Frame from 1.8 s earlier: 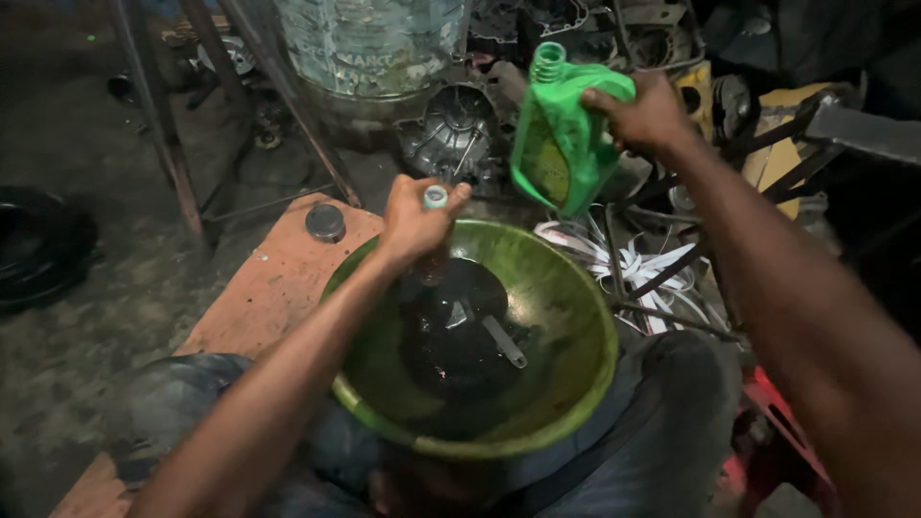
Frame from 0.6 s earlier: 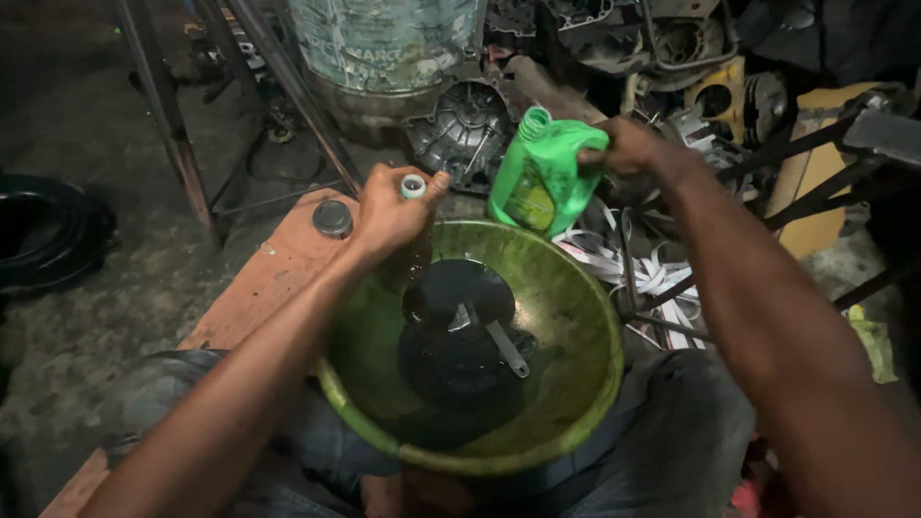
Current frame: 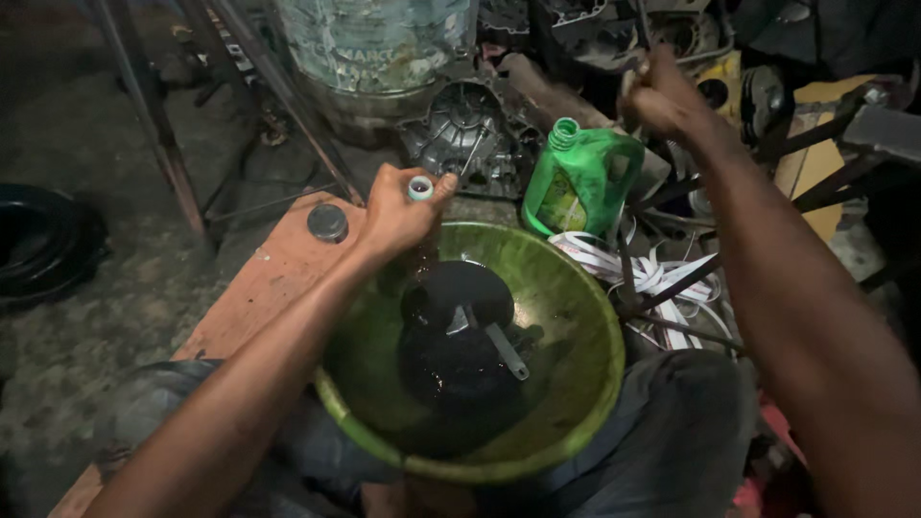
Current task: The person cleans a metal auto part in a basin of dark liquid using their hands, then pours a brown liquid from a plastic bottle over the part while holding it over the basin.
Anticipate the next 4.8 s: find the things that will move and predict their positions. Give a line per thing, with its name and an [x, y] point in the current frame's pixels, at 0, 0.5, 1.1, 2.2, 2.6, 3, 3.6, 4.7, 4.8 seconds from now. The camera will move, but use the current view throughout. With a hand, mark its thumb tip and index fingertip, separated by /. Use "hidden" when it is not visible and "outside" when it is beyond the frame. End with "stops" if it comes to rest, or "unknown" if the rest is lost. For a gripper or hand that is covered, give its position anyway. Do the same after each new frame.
clear plastic bottle of brown liquid: [419, 242] [427, 245] [429, 247] [435, 254] [441, 255] [427, 257] [427, 260] [449, 289] [450, 290]
left hand: [455, 179]/[443, 202] [465, 182]/[451, 198] [467, 186]/[450, 204] [475, 195]/[458, 208] [480, 193]/[461, 207] [465, 195]/[449, 208] [466, 200]/[453, 215] [493, 266]/[481, 259] [495, 261]/[485, 252]
right hand: [623, 92]/[640, 71] [552, 150]/[557, 110] [547, 143]/[538, 125] [536, 147]/[575, 129] [537, 152]/[596, 126] [548, 148]/[571, 112] [544, 142]/[570, 126] [464, 207]/[462, 216] [477, 203]/[469, 195]

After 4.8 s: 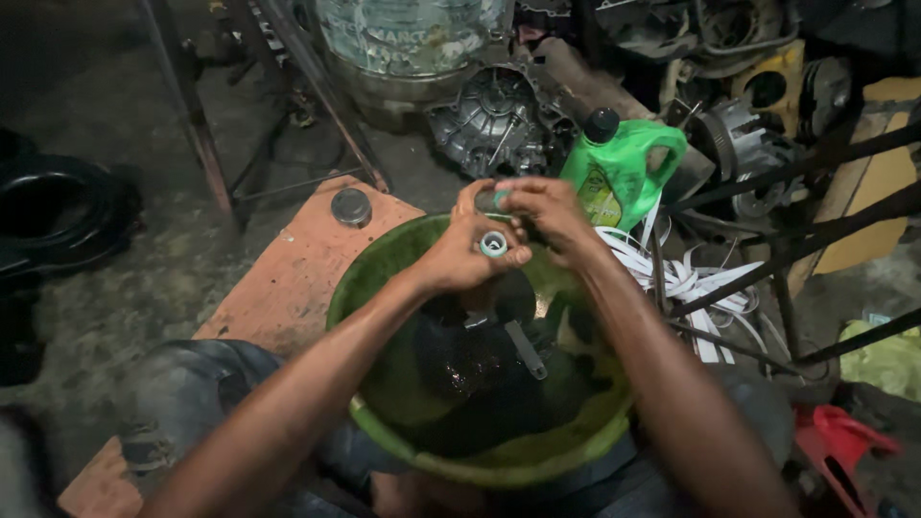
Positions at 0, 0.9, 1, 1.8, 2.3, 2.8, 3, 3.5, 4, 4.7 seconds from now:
clear plastic bottle of brown liquid: [476, 288] [473, 292] [471, 292] [475, 296] [474, 301] [468, 303] [465, 306] [470, 298] [479, 299] [480, 308]
teal bottle cap: [499, 199] [490, 238] [488, 238] [490, 244] [487, 243] [492, 253] [491, 252] [490, 248] [489, 244] [495, 231]
left hand: [524, 261]/[514, 251] [502, 253]/[521, 212] [503, 255]/[519, 208] [510, 289]/[513, 240] [503, 291]/[502, 266] [502, 296]/[496, 275] [503, 302]/[497, 283] [496, 275]/[492, 253] [503, 286]/[502, 260] [511, 282]/[506, 266]
right hand: [508, 200]/[501, 192] [498, 250]/[484, 222] [495, 249]/[479, 222] [498, 256]/[472, 234] [476, 256]/[494, 239] [474, 254]/[491, 240] [476, 257]/[489, 252] [480, 218]/[500, 240] [481, 254]/[502, 235] [488, 233]/[506, 251]

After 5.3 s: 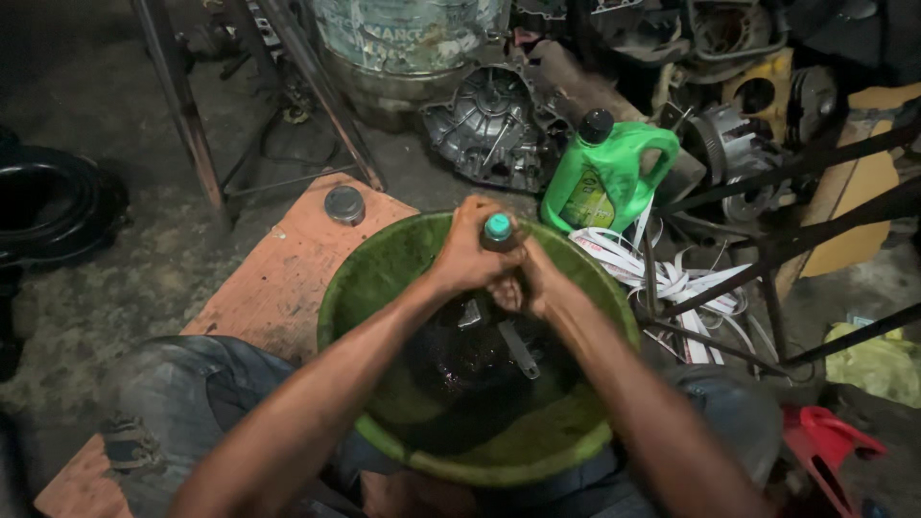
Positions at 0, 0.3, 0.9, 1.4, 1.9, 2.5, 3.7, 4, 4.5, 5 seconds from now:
clear plastic bottle of brown liquid: [501, 259] [502, 264] [514, 261] [520, 244] [515, 245] [567, 200] [579, 202] [581, 199] [571, 208] [579, 208]
teal bottle cap: [498, 226] [499, 234] [509, 241] [536, 237] [532, 243] [493, 234] [491, 245] [491, 242] [489, 242] [500, 260]
round metal piston: [344, 204] [344, 204] [344, 204] [355, 207] [352, 206] [446, 254] [459, 275] [461, 272] [466, 275] [480, 277]
left hand: [522, 256]/[510, 223] [514, 255]/[512, 228] [501, 240]/[499, 207] [349, 199]/[338, 197] [350, 195]/[349, 196] [440, 246]/[445, 249] [467, 266]/[468, 271] [466, 260]/[470, 264] [471, 263]/[477, 266] [483, 268]/[488, 271]
right hand: [510, 219]/[493, 265] [513, 214]/[497, 246] [510, 217]/[500, 240] [529, 214]/[507, 248] [523, 220]/[501, 242] [551, 200]/[549, 205] [560, 200]/[569, 191] [565, 196]/[571, 186] [578, 216]/[577, 183] [583, 218]/[582, 184]

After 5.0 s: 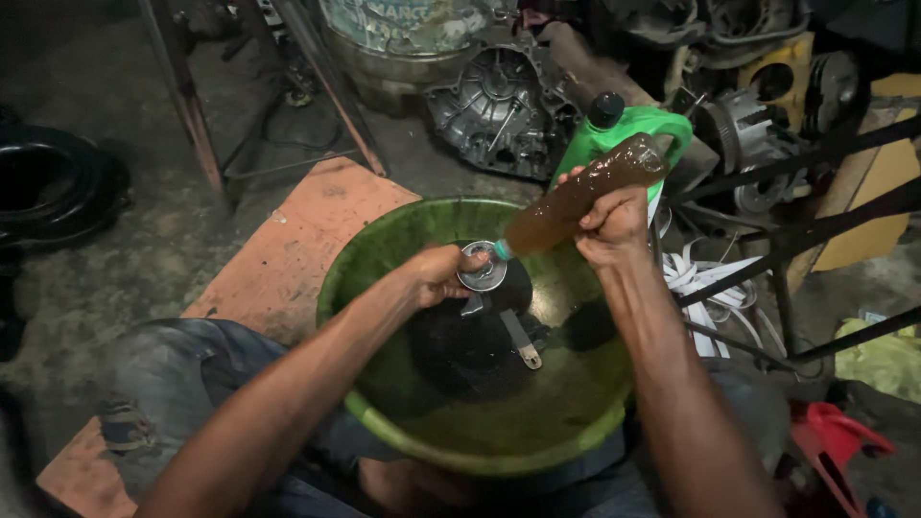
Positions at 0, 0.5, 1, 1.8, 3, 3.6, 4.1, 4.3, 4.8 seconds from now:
clear plastic bottle of brown liquid: [584, 196] [601, 192] [606, 192] [576, 193] [500, 235] [428, 242] [426, 248] [428, 250] [432, 253]
teal bottle cap: [502, 249] [515, 251] [515, 251] [514, 202] [514, 227] [425, 198] [426, 202] [428, 205] [432, 209]
round metal piston: [481, 266] [477, 266] [473, 264] [465, 250] [353, 210] stops
flat paintbrush: [511, 324] [511, 324] [511, 324] [511, 324] [511, 324] [511, 324] [525, 351] [533, 362] [532, 354]
left hand: [485, 257]/[490, 260] [475, 258]/[486, 257] [484, 248]/[488, 249] [467, 241]/[473, 241] [482, 263]/[480, 207] [441, 217]/[431, 192] [442, 219]/[434, 194] [444, 222]/[437, 198] [448, 229]/[441, 206]
right hand: [589, 207]/[588, 171] [608, 188]/[611, 167] [614, 186]/[618, 159] [591, 180]/[590, 176] [512, 209]/[498, 220] [459, 315]/[438, 285] [515, 329]/[515, 321] [526, 338]/[518, 328] [505, 298]/[455, 280]

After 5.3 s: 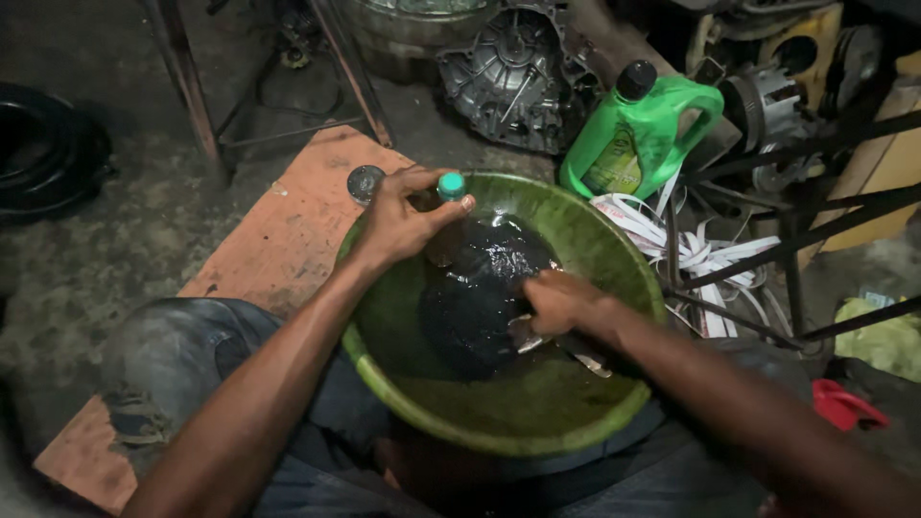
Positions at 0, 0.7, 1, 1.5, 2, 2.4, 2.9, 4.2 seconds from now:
teal bottle cap: [450, 183] [455, 191] [457, 196] stops
left hand: [469, 205]/[460, 180] [471, 214]/[462, 186] [473, 218]/[464, 197] [472, 220]/[465, 199] [473, 219]/[466, 195] [473, 221]/[465, 198] [471, 217]/[463, 197] [474, 223]/[466, 206]
right hand: [519, 327]/[527, 300] [519, 329]/[514, 320] [508, 340]/[517, 329] [501, 351]/[510, 343] [517, 340]/[518, 327] [508, 329]/[518, 320] [505, 266]/[509, 249] [510, 270]/[513, 282]

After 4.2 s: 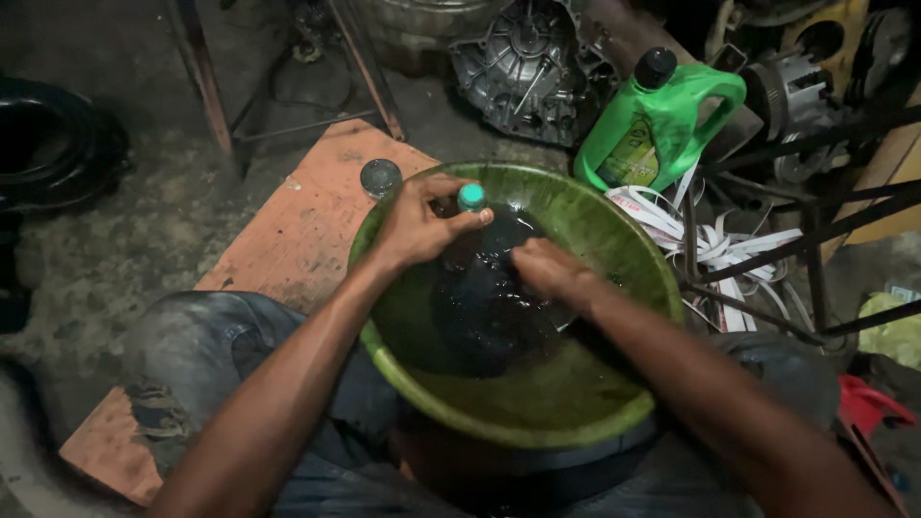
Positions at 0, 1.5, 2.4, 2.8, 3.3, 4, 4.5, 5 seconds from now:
clear plastic bottle of brown liquid: [462, 240] [461, 246] [466, 242] [461, 238] [465, 241] [505, 235] [507, 237] [514, 245]
teal bottle cap: [471, 196] [470, 202] [474, 199] [467, 193] [473, 195] [516, 190] [518, 193] [526, 201]
left hand: [486, 219]/[477, 202] [485, 225]/[476, 200] [488, 223]/[479, 193] [485, 214]/[477, 189] [490, 220]/[480, 194] [528, 211]/[520, 197] [533, 217]/[525, 195] [538, 226]/[530, 196]
right hand: [520, 267]/[523, 279] [556, 285]/[556, 280] [519, 253]/[510, 237] [517, 254]/[516, 249] [535, 249]/[529, 246] [566, 233]/[562, 221] [564, 207]/[560, 195] [557, 193]/[551, 181]

